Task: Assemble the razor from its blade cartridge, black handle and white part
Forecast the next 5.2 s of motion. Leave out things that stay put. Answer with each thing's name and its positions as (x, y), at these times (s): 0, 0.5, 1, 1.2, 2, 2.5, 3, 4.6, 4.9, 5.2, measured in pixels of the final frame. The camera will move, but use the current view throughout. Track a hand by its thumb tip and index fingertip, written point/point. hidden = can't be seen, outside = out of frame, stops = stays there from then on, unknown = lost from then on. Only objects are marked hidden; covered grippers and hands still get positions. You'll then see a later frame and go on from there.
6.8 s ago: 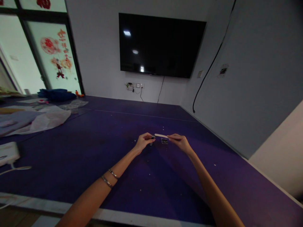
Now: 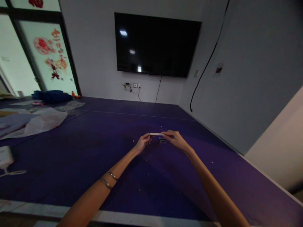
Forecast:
black and grey razor handle: (148, 138) (149, 138) (149, 140) (149, 141) (149, 140) (149, 137) (149, 139) (148, 138) (146, 135) (147, 132)
long curved white stick: (161, 135) (163, 132) (154, 145) (154, 145) (154, 146) (155, 143) (157, 133) (161, 131) (162, 131) (157, 146)
left hand: (152, 137)/(154, 137) (151, 135)/(153, 136) (152, 135)/(153, 136) (153, 136)/(153, 137) (151, 136)/(152, 137) (151, 133)/(152, 135) (150, 136)/(152, 138) (150, 134)/(151, 137) (149, 130)/(150, 133) (149, 129)/(150, 131)
right hand: (164, 135)/(161, 133) (164, 134)/(162, 133) (153, 140)/(152, 144) (152, 141)/(152, 145) (152, 142)/(152, 145) (153, 139)/(153, 142) (156, 131)/(158, 137) (159, 131)/(159, 133) (161, 132)/(160, 136) (157, 141)/(159, 142)

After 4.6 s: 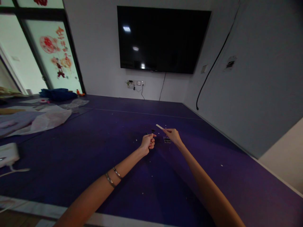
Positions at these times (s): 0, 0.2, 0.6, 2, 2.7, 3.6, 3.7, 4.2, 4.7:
black and grey razor handle: (152, 137) (150, 135) (149, 132) (151, 131) (154, 134) (157, 137) stops
long curved white stick: (165, 131) (167, 131) (160, 146) stops
razor blade cartridge: hidden hidden hidden (166, 137) (161, 131) (159, 130) stops
left hand: (154, 134)/(155, 136) (152, 129)/(154, 132) (152, 128)/(154, 131) (152, 131)/(154, 133) (156, 135)/(157, 135) (161, 139)/(158, 138) stops
right hand: (163, 130)/(163, 133) (166, 131)/(164, 135) (161, 140)/(163, 142) (168, 136)/(167, 136) (165, 133)/(161, 130) (162, 132)/(157, 130) stops

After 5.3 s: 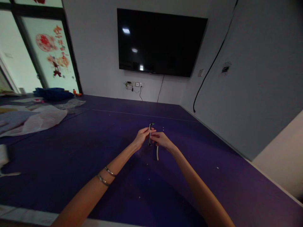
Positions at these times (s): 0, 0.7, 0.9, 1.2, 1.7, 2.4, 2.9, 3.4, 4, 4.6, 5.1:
black and grey razor handle: (150, 135) (151, 140) (153, 141) (153, 141) (153, 141) (153, 141) (153, 141) hidden hidden hidden (153, 142)
razor blade cartridge: (151, 125) (153, 136) (153, 136) (153, 136) hidden hidden hidden hidden hidden hidden (154, 137)
dark blade cartridge: hidden (145, 136) (145, 136) (146, 136) (153, 135) (156, 136) (162, 137) (166, 140) (165, 141) hidden hidden
left hand: (151, 130)/(154, 130) (148, 139)/(146, 135) (148, 139)/(147, 136) (147, 138)/(147, 135) (156, 138)/(156, 131) (156, 137)/(158, 137) (157, 139)/(158, 134) (165, 146)/(165, 138) (164, 144)/(164, 139) (156, 143)/(154, 141) (155, 146)/(152, 146)
right hand: (150, 137)/(148, 137) (153, 144)/(154, 143) (153, 145)/(154, 143) (153, 144)/(154, 143) (156, 134)/(156, 133) (161, 135)/(160, 135) (164, 138)/(163, 138) (168, 140)/(166, 140) (167, 141)/(165, 142) (168, 140)/(166, 141) (161, 142)/(159, 143)

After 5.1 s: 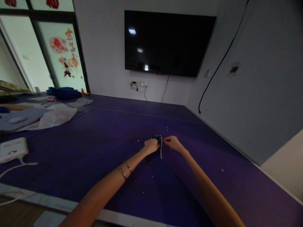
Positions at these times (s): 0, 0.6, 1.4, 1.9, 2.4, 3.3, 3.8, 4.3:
black and grey razor handle: (157, 141) (157, 139) (189, 143) (203, 151) stops
long curved white stick: (161, 147) (161, 147) (161, 147) (162, 147) (163, 143) (193, 142) (214, 154) (209, 149)
razor blade cartridge: (158, 136) (157, 132) (186, 134) (198, 143) hidden hidden (198, 144) (198, 144)
left hand: (159, 145)/(156, 145) (158, 142)/(156, 143) (163, 150)/(158, 149) (162, 149)/(160, 149) (163, 145)/(161, 146) (171, 145)/(168, 142) (168, 145)/(168, 139) (167, 146)/(168, 138)
right hand: (165, 142)/(163, 143) (160, 138)/(160, 139) (188, 140)/(188, 143) (202, 149)/(202, 153) (191, 144)/(190, 144) (191, 138)/(189, 139) (210, 150)/(211, 153) (207, 146)/(207, 147)

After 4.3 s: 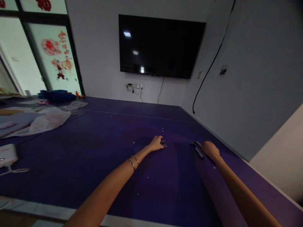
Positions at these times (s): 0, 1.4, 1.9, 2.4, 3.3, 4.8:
bunch of spare blade cartridges: (163, 143) hidden (212, 152) stops
left hand: (163, 147)/(163, 139) (154, 143)/(155, 137) (147, 142)/(149, 137) (134, 140)/(135, 136) stops

